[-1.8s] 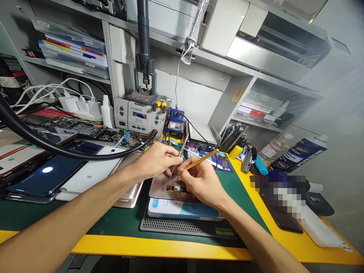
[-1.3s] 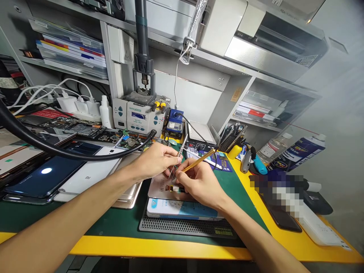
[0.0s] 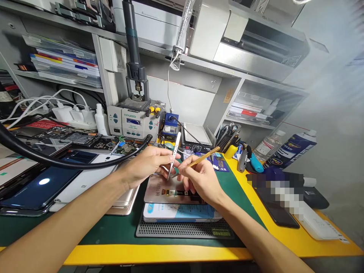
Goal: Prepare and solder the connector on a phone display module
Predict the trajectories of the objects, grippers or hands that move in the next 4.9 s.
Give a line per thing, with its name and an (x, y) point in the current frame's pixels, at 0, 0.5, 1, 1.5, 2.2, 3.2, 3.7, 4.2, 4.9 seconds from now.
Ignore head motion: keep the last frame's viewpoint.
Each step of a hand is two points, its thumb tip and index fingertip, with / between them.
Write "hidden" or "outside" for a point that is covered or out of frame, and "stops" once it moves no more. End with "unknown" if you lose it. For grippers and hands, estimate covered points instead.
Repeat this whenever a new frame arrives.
silver metal tweezers: (175, 154) (172, 153) (165, 148) (162, 156) (164, 152) (168, 154) (169, 157) stops
gold-handled precision knife: (200, 159) (201, 159) (201, 159) (195, 164) (195, 163) (199, 163) (193, 166) (192, 168) (195, 168)
left hand: (179, 158)/(183, 161) (174, 154)/(180, 156) (165, 154)/(169, 149) (165, 147)/(162, 151) (166, 146)/(168, 151) (170, 148)/(175, 150) (170, 149)/(175, 151) stops
right hand: (178, 168)/(183, 171) (182, 167)/(184, 169) (183, 170)/(185, 171) (174, 175)/(176, 176) (174, 173)/(177, 175) (178, 171)/(182, 173) (170, 174)/(173, 176) (170, 176)/(170, 179) (172, 176)/(173, 178)

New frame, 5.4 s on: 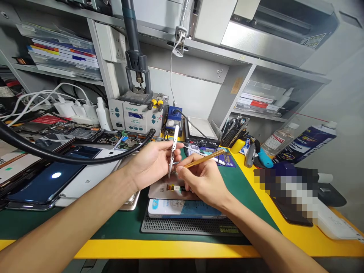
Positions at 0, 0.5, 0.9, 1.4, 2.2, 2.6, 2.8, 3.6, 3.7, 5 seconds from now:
left hand: (174, 144)/(182, 145) (174, 144)/(182, 145) (174, 143)/(181, 145) (174, 143)/(181, 144) (174, 143)/(180, 145) (174, 142)/(180, 145) (174, 142)/(179, 144) (171, 140)/(176, 141) stops
right hand: (177, 168)/(179, 171) (174, 168)/(179, 172) (173, 167)/(177, 172) (172, 168)/(177, 172) (173, 167)/(176, 171) (172, 168)/(175, 172) (172, 170)/(176, 174) (174, 171)/(180, 176) (175, 168)/(180, 173) (168, 171)/(176, 174)

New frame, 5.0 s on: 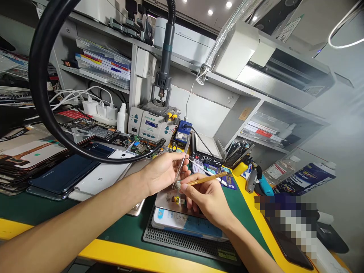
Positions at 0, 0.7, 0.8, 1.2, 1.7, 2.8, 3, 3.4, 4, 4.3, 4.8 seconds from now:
left hand: (186, 156)/(187, 157) (184, 156)/(187, 156) (184, 156)/(187, 155) (184, 155)/(186, 155) (185, 155)/(186, 154) (185, 155)/(184, 154) (185, 155)/(184, 154) (184, 155)/(182, 153) stops

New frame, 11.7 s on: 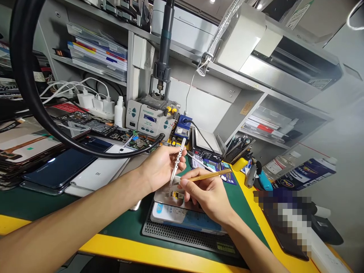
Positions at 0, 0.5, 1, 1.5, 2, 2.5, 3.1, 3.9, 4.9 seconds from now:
silver metal tweezers: (177, 162) (174, 163) (172, 165) (172, 167) (173, 168) (173, 167) (173, 167) (175, 167) (171, 163)
right hand: (181, 180)/(184, 184) (180, 183)/(184, 186) (181, 183)/(183, 185) (178, 190)/(180, 191) (179, 188)/(181, 188) (179, 189)/(179, 188) (179, 188)/(180, 189) (179, 188)/(180, 189) (184, 181)/(185, 186)

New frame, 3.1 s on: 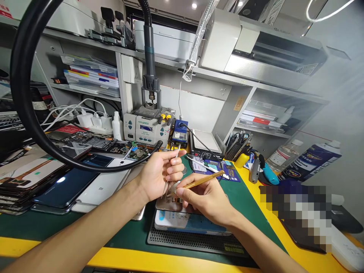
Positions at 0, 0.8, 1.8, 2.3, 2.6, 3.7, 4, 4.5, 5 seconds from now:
silver metal tweezers: (171, 173) (172, 173) (168, 169) (153, 168) (161, 161) (177, 164) stops
gold-handled precision knife: (200, 181) (201, 182) (204, 176) (212, 170) (216, 170) (211, 168) (208, 170) (206, 171) (204, 172)
left hand: (180, 152)/(184, 152) (180, 153)/(186, 152) (178, 148)/(182, 153) (160, 141)/(169, 140) (173, 136)/(179, 139) (182, 147)/(189, 153) stops
right hand: (175, 193)/(178, 193) (176, 193)/(178, 194) (180, 186)/(183, 190) (192, 180)/(191, 181) (195, 181)/(193, 180) (189, 172)/(189, 178) (186, 177)/(189, 179) (183, 180)/(189, 183) (182, 180)/(187, 183)

